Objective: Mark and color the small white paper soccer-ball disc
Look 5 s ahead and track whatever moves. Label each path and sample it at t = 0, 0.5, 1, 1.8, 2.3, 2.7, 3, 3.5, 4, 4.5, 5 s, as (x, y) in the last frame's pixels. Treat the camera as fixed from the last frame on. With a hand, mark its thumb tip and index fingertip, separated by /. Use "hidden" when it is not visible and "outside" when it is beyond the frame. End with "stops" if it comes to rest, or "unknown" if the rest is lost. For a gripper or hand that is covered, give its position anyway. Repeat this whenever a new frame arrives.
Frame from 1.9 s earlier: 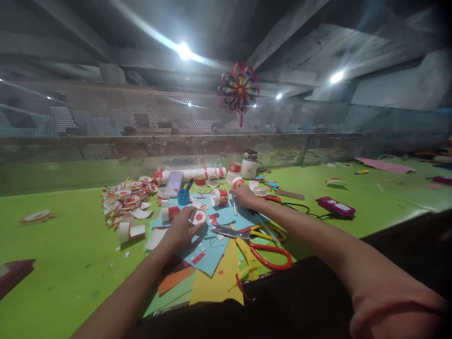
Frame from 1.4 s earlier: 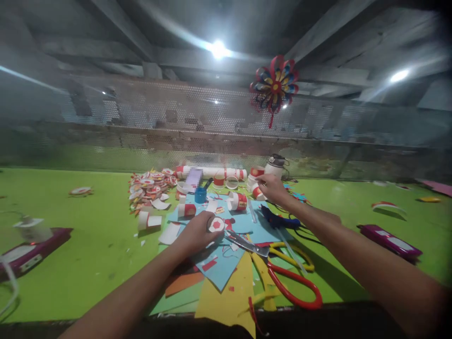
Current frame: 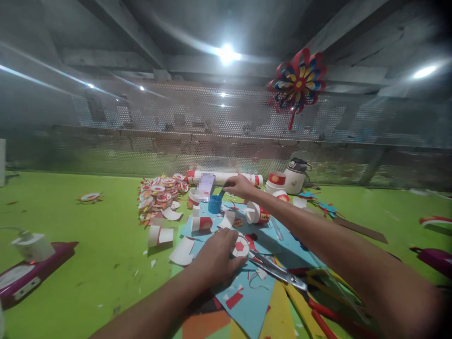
white paper soccer-ball disc: (240, 247) (240, 247) (239, 250) (242, 250) (255, 265) (252, 268) (254, 276) stops
black pen with blue-painted tip: (224, 190) (224, 185) (230, 183) (241, 181) (298, 223) (285, 238) (279, 243) (273, 247) (270, 248) stops
left hand: (242, 257)/(236, 250) (242, 257)/(236, 251) (242, 258)/(236, 251) (245, 261)/(240, 250) (262, 284)/(255, 256) (264, 288)/(248, 264) (267, 298)/(248, 270) (270, 311)/(248, 272) (259, 297)/(248, 270) stops
right hand: (222, 187)/(222, 184) (224, 180)/(225, 178) (228, 175)/(230, 175) (245, 166)/(245, 170) (306, 208)/(307, 205) (291, 228)/(286, 222) (283, 237)/(279, 234) (277, 247)/(273, 244) (275, 247)/(271, 244) (275, 248)/(272, 245) (273, 251)/(269, 247)

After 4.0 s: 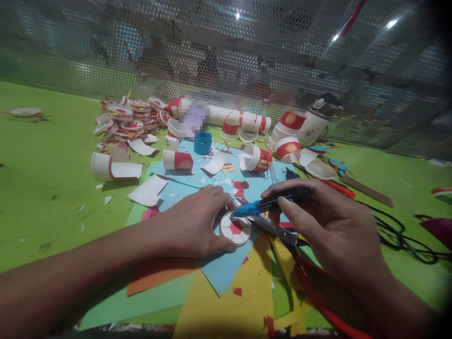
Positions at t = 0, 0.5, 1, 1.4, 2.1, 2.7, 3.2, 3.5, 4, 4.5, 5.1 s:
right hand: (274, 201)/(270, 196) (274, 201)/(270, 197) (270, 205)/(266, 199) (272, 206)/(268, 200) (275, 202)/(269, 197) (273, 203)/(269, 200) (285, 198)/(281, 198) (277, 202)/(275, 199) (276, 202)/(274, 199) (273, 207)/(270, 205) (279, 203)/(276, 202)

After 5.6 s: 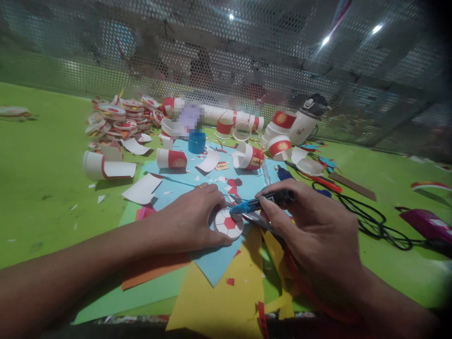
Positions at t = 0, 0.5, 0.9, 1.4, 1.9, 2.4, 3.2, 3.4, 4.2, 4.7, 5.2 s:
black pen with blue-painted tip: (262, 202) (280, 197) (271, 197) (273, 188) (219, 109) (198, 122) (208, 122) (209, 123) (214, 122) (210, 122) (220, 122)
right hand: (266, 199)/(262, 203) (286, 192)/(285, 193) (278, 189)/(279, 193) (283, 180)/(282, 187) (218, 98)/(220, 104) (191, 113)/(195, 113) (206, 112)/(207, 113) (208, 113)/(209, 114) (212, 111)/(214, 114) (209, 118)/(211, 120) (217, 111)/(219, 115)

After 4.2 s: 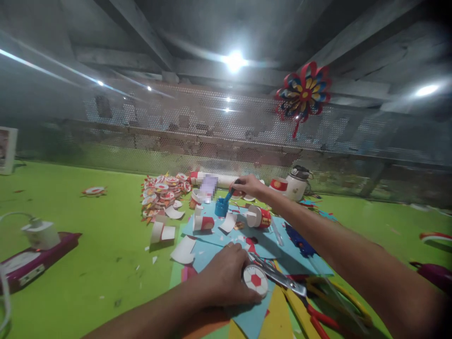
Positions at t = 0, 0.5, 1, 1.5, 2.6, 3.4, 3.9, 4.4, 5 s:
black pen with blue-painted tip: (231, 192) (230, 194) (235, 191) (237, 192) (289, 249) (278, 256) (277, 257) (277, 264) (282, 258)
right hand: (230, 186)/(230, 186) (230, 192)/(230, 193) (233, 185)/(234, 186) (237, 182)/(237, 183) (287, 241)/(289, 239) (277, 255)/(280, 255) (275, 256)/(277, 254) (274, 265)/(274, 263) (280, 254)/(282, 256)

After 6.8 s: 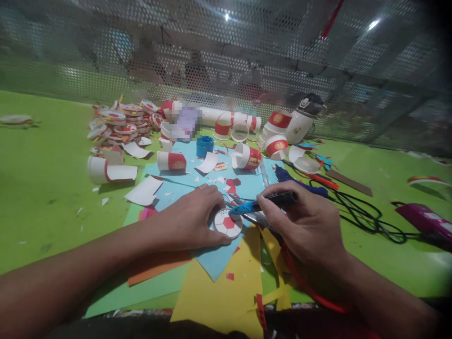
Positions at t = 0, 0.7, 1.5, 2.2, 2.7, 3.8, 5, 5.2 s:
black pen with blue-painted tip: (263, 203) (261, 202) (260, 205) (258, 207) (273, 198) (260, 204) (282, 194) (277, 201)
left hand: (230, 236)/(219, 217) (229, 237)/(217, 219) (230, 239)/(217, 220) (230, 237)/(217, 219) (231, 238)/(217, 219) (232, 237)/(218, 219) (232, 241)/(224, 219) (235, 246)/(227, 216)
right hand: (261, 199)/(263, 202) (262, 197)/(265, 202) (259, 200)/(261, 205) (256, 202)/(258, 204) (273, 190)/(275, 195) (257, 198)/(263, 204) (285, 180)/(289, 187) (277, 189)/(281, 197)

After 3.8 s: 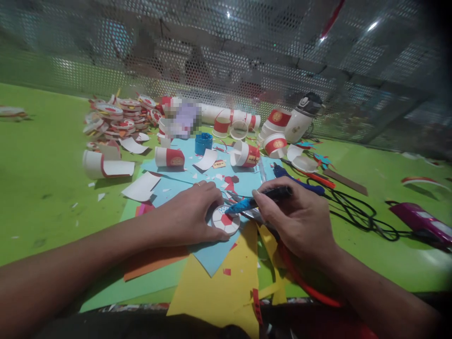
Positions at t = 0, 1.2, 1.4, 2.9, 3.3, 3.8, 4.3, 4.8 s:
black pen with blue-painted tip: (258, 201) (281, 191) (275, 197) (257, 202) (256, 202) (265, 200) (259, 203) (258, 207)
left hand: (230, 234)/(216, 215) (230, 237)/(222, 216) (233, 242)/(225, 213) (233, 242)/(219, 216) (233, 242)/(218, 216) (227, 237)/(224, 216) stops
right hand: (256, 194)/(261, 201) (283, 177)/(287, 184) (276, 186)/(280, 194) (255, 200)/(258, 200) (254, 198)/(257, 200) (262, 196)/(265, 199) (257, 198)/(260, 202) (256, 207)/(258, 207)

